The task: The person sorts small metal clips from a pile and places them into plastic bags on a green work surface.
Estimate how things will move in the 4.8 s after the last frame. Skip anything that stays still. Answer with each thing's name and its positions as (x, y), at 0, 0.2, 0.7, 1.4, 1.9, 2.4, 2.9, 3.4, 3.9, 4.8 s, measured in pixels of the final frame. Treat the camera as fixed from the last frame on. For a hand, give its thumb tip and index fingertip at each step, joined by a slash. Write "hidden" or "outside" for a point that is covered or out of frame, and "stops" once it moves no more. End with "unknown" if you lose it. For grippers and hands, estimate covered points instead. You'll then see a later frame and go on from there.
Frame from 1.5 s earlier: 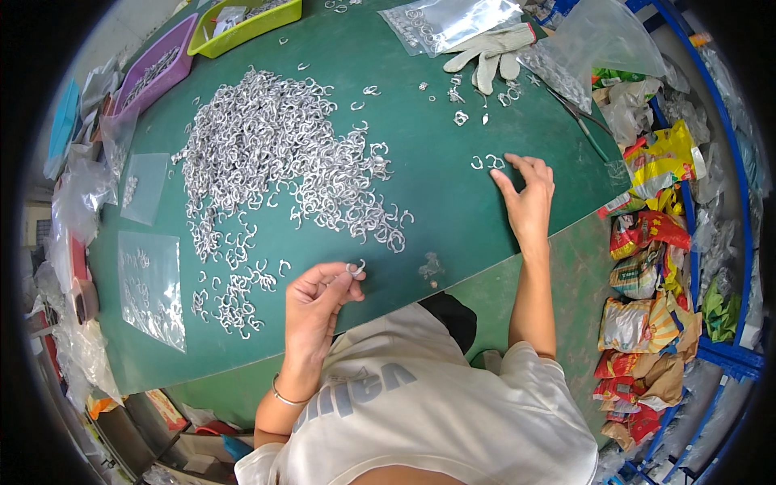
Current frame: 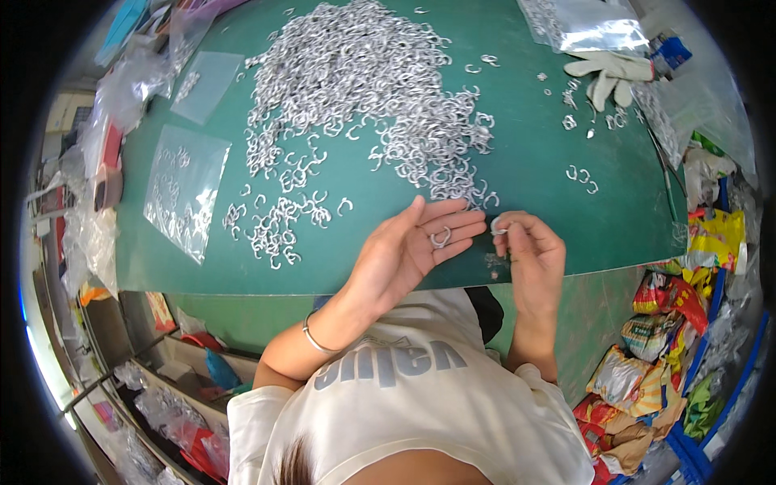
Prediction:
small silver C-shaped clip: (440, 238) (437, 237) (430, 233) (429, 249) (429, 252) (434, 242) (432, 249) (433, 249) (433, 251) (428, 229)
small silver C-shaped clip: (498, 229) (479, 240) (440, 252) (441, 241) (435, 241) (446, 233) (445, 238) (441, 245) (437, 251) hidden
left hand: (421, 196)/(464, 198) (410, 199)/(457, 189) (428, 238)/(446, 189) (431, 260)/(436, 186) (422, 269)/(424, 185) (426, 251)/(431, 243) (422, 253)/(434, 250) (423, 259)/(431, 251) (417, 248)/(429, 244) (416, 232)/(424, 227)
right hand: (508, 226)/(499, 222) (488, 236)/(480, 227) (444, 242)/(442, 230) (439, 248)/(447, 236) (438, 243)/(438, 230) (446, 241)/(446, 223) (445, 245)/(440, 224) (440, 249)/(439, 238) (442, 244)/(434, 236) (589, 195)/(599, 183)

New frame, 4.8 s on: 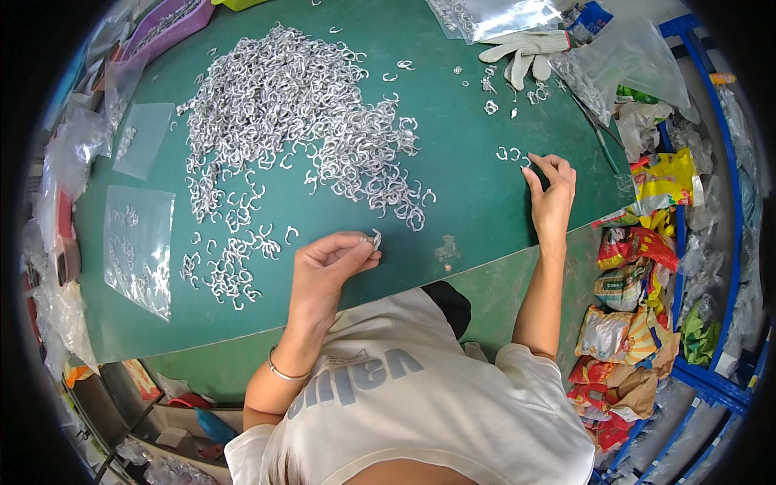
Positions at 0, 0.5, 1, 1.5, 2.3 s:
small silver C-shaped clip: (375, 239) (385, 234) (385, 234) (385, 241) (385, 251)
small silver C-shaped clip: (525, 161) (522, 164) (389, 244) (379, 236) (381, 244)
left hand: (363, 244)/(370, 238) (372, 243)/(377, 236) (373, 245)/(377, 234) (374, 250)/(382, 239) (379, 262)/(385, 246)
right hand: (526, 171)/(534, 157) (528, 167)/(532, 160) (404, 240)/(404, 231) (398, 239)/(398, 234) (396, 249)/(396, 230)

